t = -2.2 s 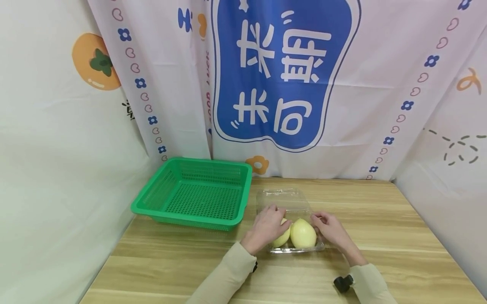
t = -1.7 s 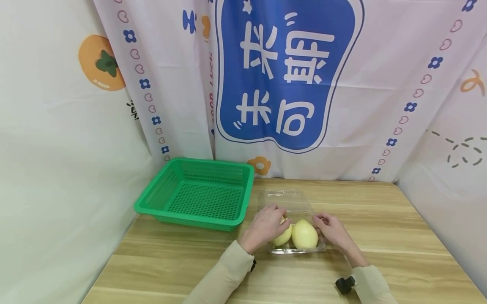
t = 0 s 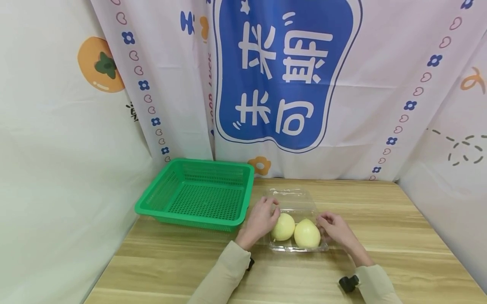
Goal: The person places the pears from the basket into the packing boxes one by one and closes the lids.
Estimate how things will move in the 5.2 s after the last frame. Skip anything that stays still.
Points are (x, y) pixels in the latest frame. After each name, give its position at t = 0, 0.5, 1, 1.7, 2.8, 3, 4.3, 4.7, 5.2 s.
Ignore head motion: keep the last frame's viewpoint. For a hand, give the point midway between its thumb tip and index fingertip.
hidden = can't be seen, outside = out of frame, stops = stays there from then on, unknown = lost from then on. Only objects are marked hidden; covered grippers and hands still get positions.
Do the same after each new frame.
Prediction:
left hand: (272, 206) (265, 202) (263, 203) (264, 205) (259, 194) (259, 194) (262, 196) stops

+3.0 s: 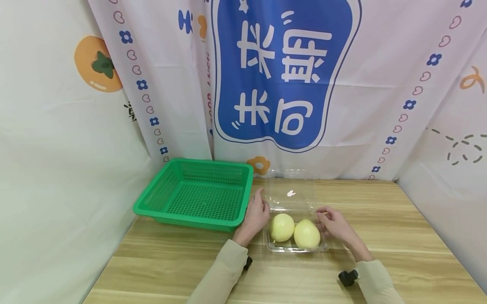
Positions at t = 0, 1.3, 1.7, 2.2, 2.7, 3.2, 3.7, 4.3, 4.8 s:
left hand: (258, 194) (261, 196) (262, 193) (262, 193) (262, 202) (263, 211) (261, 220) (260, 225) (261, 228)

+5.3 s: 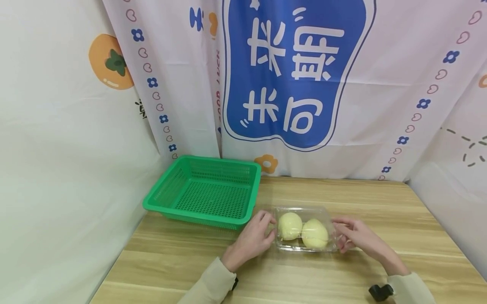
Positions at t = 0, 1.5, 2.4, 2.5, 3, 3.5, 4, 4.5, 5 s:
left hand: (269, 228) (269, 234) (270, 247) (270, 246) stops

